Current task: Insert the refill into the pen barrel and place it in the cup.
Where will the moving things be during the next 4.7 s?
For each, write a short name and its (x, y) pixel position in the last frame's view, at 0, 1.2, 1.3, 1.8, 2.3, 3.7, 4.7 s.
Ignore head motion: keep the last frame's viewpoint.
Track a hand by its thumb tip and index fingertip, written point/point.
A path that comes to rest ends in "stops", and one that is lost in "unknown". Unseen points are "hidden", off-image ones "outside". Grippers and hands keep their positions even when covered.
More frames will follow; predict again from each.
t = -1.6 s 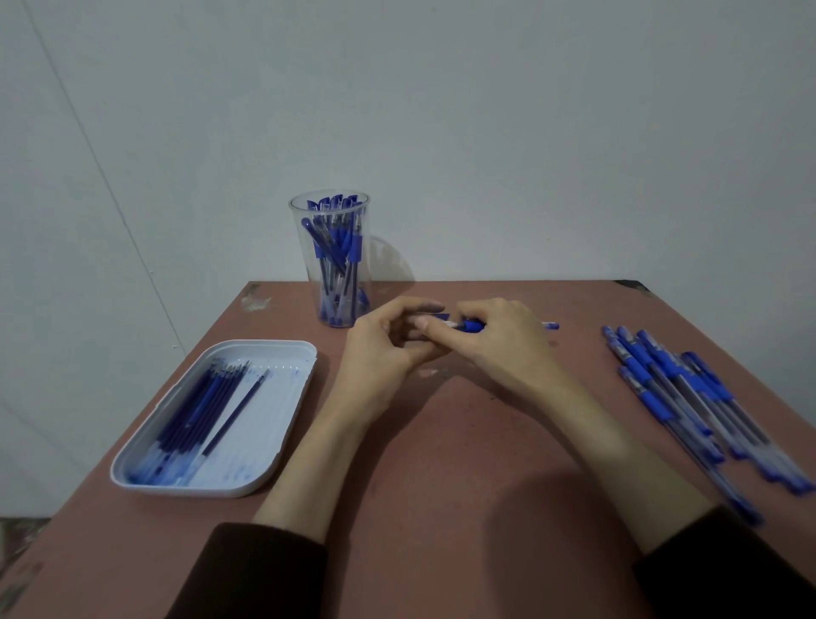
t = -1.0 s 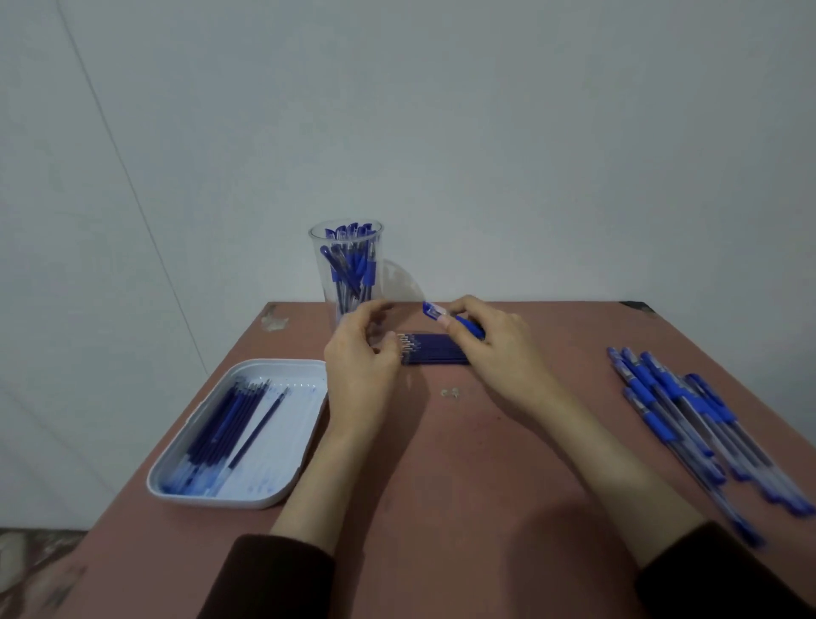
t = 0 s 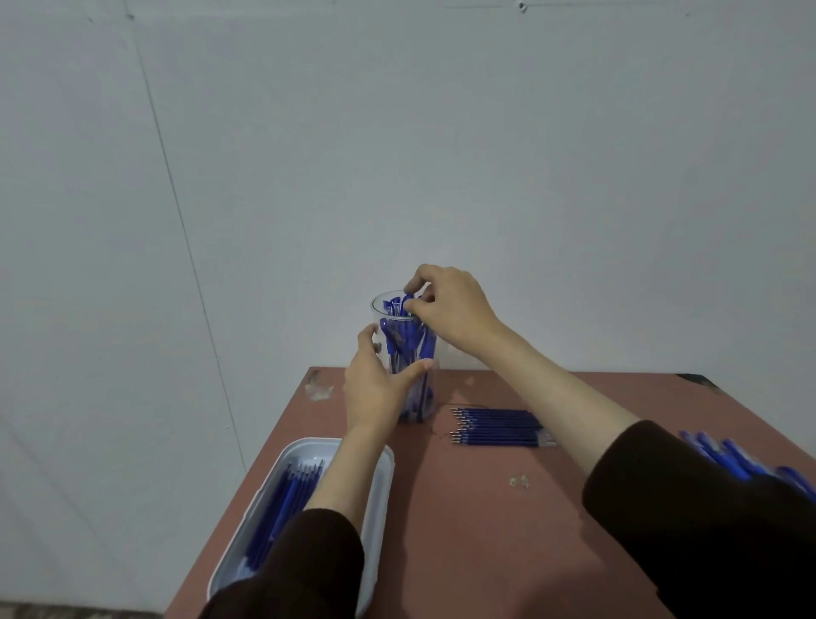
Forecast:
blue gel pen: outside outside outside (664, 424) (574, 461) (559, 457) (576, 437)
blue pen cap: hidden hidden hidden (617, 412) (519, 445) (575, 537) (575, 537)
clear pen tip cone: hidden hidden hidden hidden hidden (515, 408) (525, 495)
left hand: (435, 358)/(375, 322) (686, 489)/(692, 439) (687, 488)/(693, 439) (585, 441)/(583, 400) (505, 443)/(519, 427) (498, 408)/(495, 390) (535, 496)/(541, 481)
right hand: (408, 298)/(404, 295) outside outside (615, 413)/(612, 430) (517, 440)/(505, 431) (526, 421)/(511, 439) (544, 420)/(538, 425)

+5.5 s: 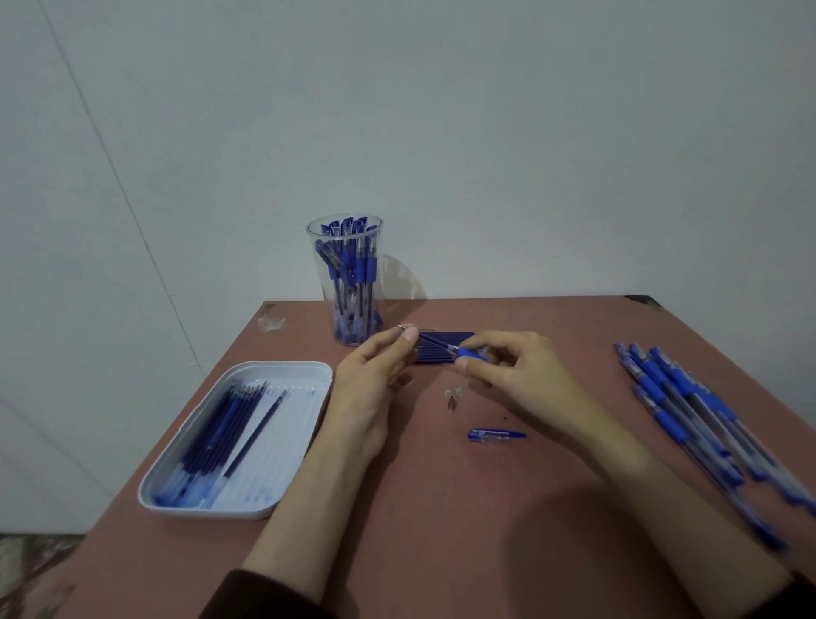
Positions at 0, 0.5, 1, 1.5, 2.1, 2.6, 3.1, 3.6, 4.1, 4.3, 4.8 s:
blue gel pen: (491, 361) (494, 344) (467, 312) (467, 317) (471, 364) (472, 348) (484, 346) (487, 340) (495, 334) (487, 349) (487, 355)
clear pen tip cone: (453, 402) (453, 402) (453, 402) (453, 402) (453, 402) (453, 402) (453, 402) (453, 402) (428, 340) (426, 331) (432, 336)
blue ink refill: (440, 342) (431, 333) (445, 322) (443, 331) hidden hidden hidden hidden hidden hidden hidden
blue ink refill: (251, 440) (251, 440) (251, 440) (251, 440) (251, 439) (374, 320) (386, 321) (442, 312) (459, 313) (443, 335) hidden
left hand: (418, 332)/(420, 328) (386, 323)/(387, 322) (373, 317)/(378, 313) (381, 319)/(383, 310) (270, 419)/(275, 416) (364, 306)/(373, 304) (366, 309)/(365, 304) (436, 341)/(436, 320) (433, 345)/(440, 334) (426, 341)/(429, 324) (434, 343)/(427, 314)
right hand: (453, 359)/(452, 360) (456, 333)/(447, 324) (454, 319)/(452, 324) (465, 324)/(445, 328) (453, 366)/(433, 357) (441, 349)/(443, 347) (462, 344)/(456, 345) (458, 332)/(445, 333) (468, 328)/(456, 330) (459, 345)/(448, 341) (452, 348)/(438, 349)

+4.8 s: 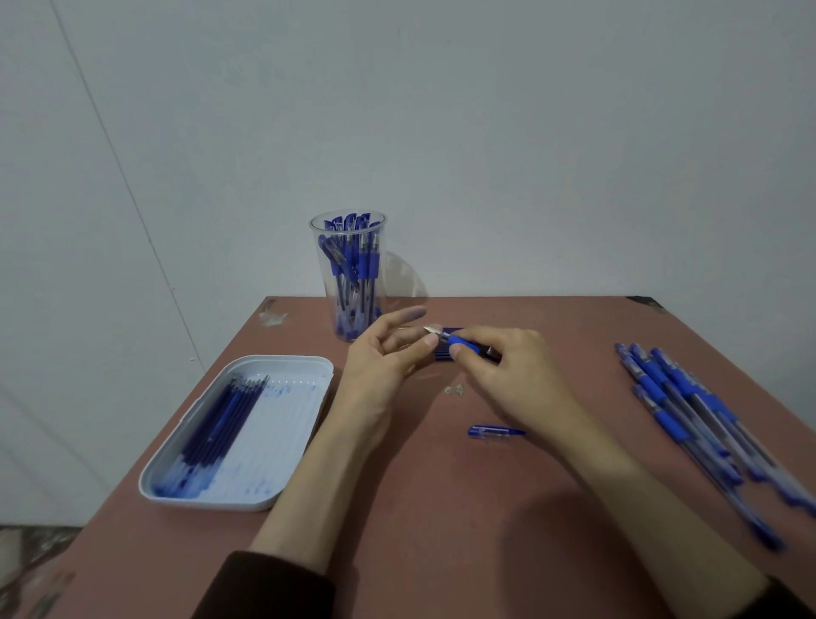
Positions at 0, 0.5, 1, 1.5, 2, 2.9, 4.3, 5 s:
blue gel pen: (488, 352) (469, 347) (472, 365) (474, 378) (522, 349) (486, 361) (476, 292) (351, 207)
blue pen cap: (496, 431) (496, 431) (496, 431) (496, 431) (496, 429) (438, 361) (449, 271) (354, 162)
clear pen tip cone: (433, 332) (435, 326) (429, 317) (429, 319) (494, 290) hidden hidden hidden
left hand: (436, 339)/(429, 310) (444, 317)/(449, 317) (444, 316)/(449, 321) (440, 315)/(455, 326) (509, 442)/(503, 423) (446, 370)/(449, 349) (386, 310)/(353, 250) (380, 275)/(327, 231)
right hand: (453, 345)/(439, 345) (446, 339)/(447, 347) (445, 335)/(443, 350) (451, 341)/(433, 362) (500, 310)/(492, 322) (463, 364)/(458, 364) (454, 282)/(447, 280) (352, 167)/(353, 155)

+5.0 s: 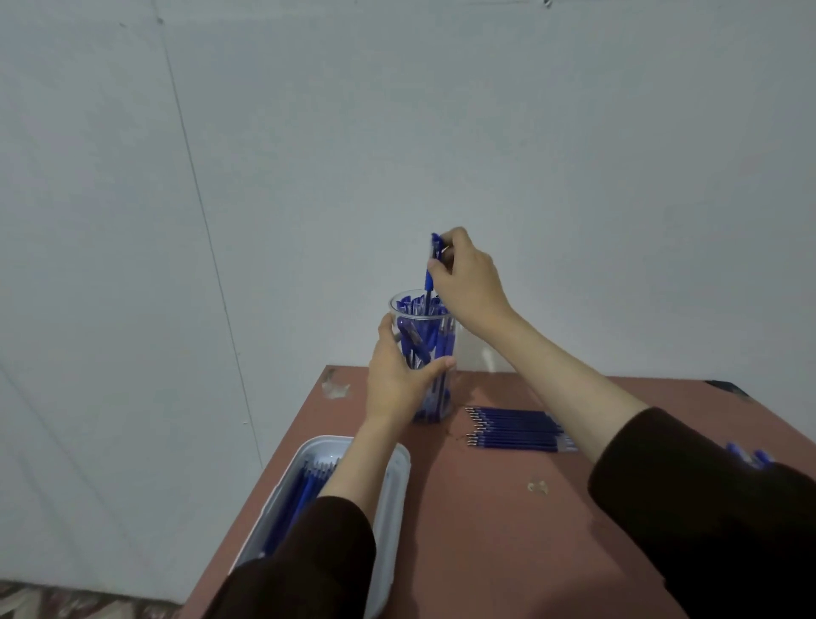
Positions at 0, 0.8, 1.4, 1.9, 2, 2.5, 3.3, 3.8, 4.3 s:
blue gel pen: (430, 291) (427, 343) hidden hidden hidden hidden hidden hidden hidden
blue gel pen: hidden hidden outside outside outside outside (600, 483) (603, 488) (623, 465)
blue pen cap: hidden hidden hidden hidden hidden (754, 461) (538, 456) (544, 462) (564, 509)
left hand: (456, 358)/(401, 311) (452, 358)/(380, 330) (614, 499)/(635, 497) (602, 496)/(627, 499) (602, 495)/(627, 500) (603, 495)/(627, 498) (518, 460)/(532, 438) (530, 459)/(537, 448) (541, 477)/(547, 490)
right hand: (435, 255)/(434, 243) (447, 293)/(443, 278) (753, 470)/(755, 470) (775, 488)/outside (770, 497)/(814, 493) (750, 461)/(801, 479) (545, 462)/(537, 460) (544, 460)/(536, 457) (587, 454)/(580, 434)

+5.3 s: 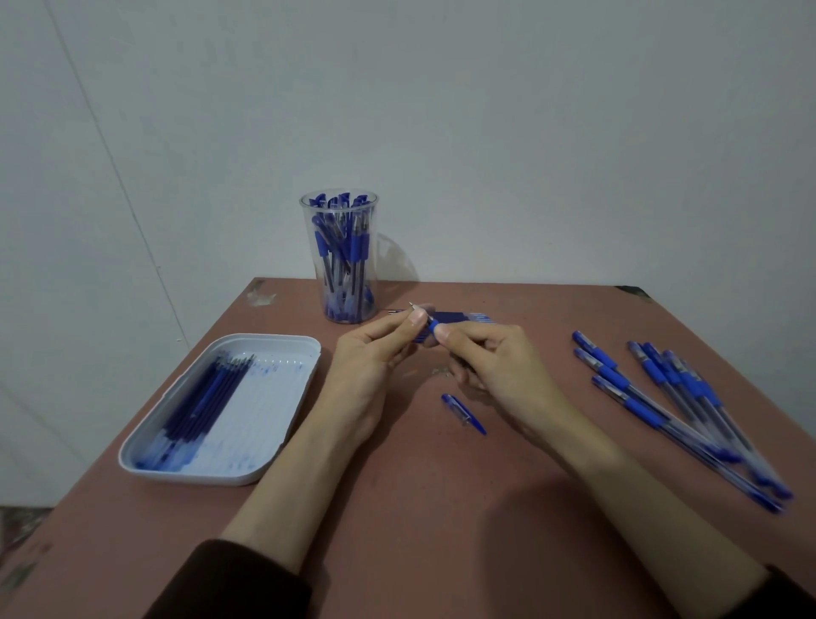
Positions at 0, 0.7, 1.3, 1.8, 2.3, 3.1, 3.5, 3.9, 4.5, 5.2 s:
blue gel pen: (453, 345) (472, 329) (473, 344) (499, 332) (496, 336) (533, 317) (459, 287) (448, 292) (440, 319) (430, 354)
clear pen tip cone: (417, 310) (440, 300) (417, 331) (426, 365) (427, 370) (429, 377) stops
blue ink refill: hidden hidden hidden (455, 312) (450, 315) (423, 313) (419, 288) (435, 310) hidden hidden
left hand: (427, 315)/(437, 310) (420, 318)/(409, 285) (425, 320)/(428, 318) (429, 368)/(436, 343) (443, 360)/(442, 335) (375, 303)/(377, 300) (368, 293)/(361, 284) (355, 293)/(367, 296) (393, 307)/(401, 293) (240, 394)/(228, 408)
right hand: (438, 324)/(421, 339) (450, 316)/(442, 321) (440, 343)/(436, 329) (470, 325)/(470, 312) (466, 328)/(466, 316) (527, 318)/(508, 311) (435, 290)/(429, 293) (445, 307)/(432, 311) (432, 329)/(418, 327) (417, 352)/(403, 348)

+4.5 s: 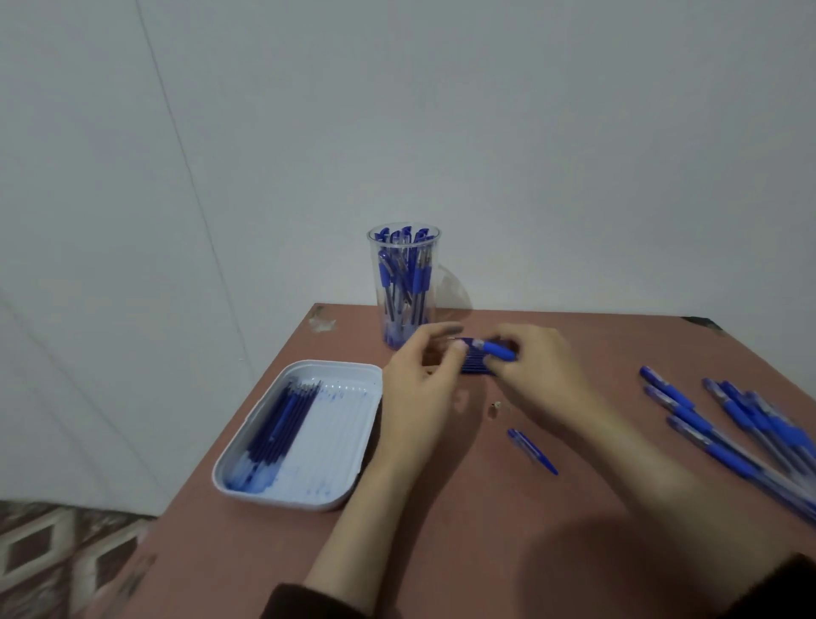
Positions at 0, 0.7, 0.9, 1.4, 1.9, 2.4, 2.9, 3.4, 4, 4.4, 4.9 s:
blue gel pen: (506, 354) (496, 387) (495, 387) (496, 388) (497, 377) (538, 363) (538, 364) (537, 367) (538, 369) (533, 354) (561, 363)
clear pen tip cone: (492, 411) (492, 411) (492, 411) (492, 411) (492, 411) (492, 411) (492, 411) (492, 411) (492, 411) (492, 411) (491, 380)
blue ink refill: hidden hidden hidden (342, 408) (345, 357) (425, 312) (439, 324) (442, 324) (443, 329) (473, 307) (538, 310)
left hand: (460, 341)/(468, 327) (311, 420)/(300, 434) (339, 414)/(321, 401) (322, 401)/(315, 415) (349, 353)/(347, 364) (434, 315)/(427, 305) (445, 322)/(440, 313) (448, 324)/(440, 309) (447, 327)/(439, 313) (489, 349)/(488, 329) (494, 375)/(498, 361)
right hand: (494, 362)/(480, 359) (480, 385)/(466, 381) (478, 382)/(466, 380) (479, 382)/(467, 381) (477, 379)/(469, 370) (516, 361)/(506, 360) (512, 356)/(502, 351) (513, 364)/(502, 355) (514, 366)/(504, 359) (513, 351)/(504, 349) (543, 333)/(525, 327)

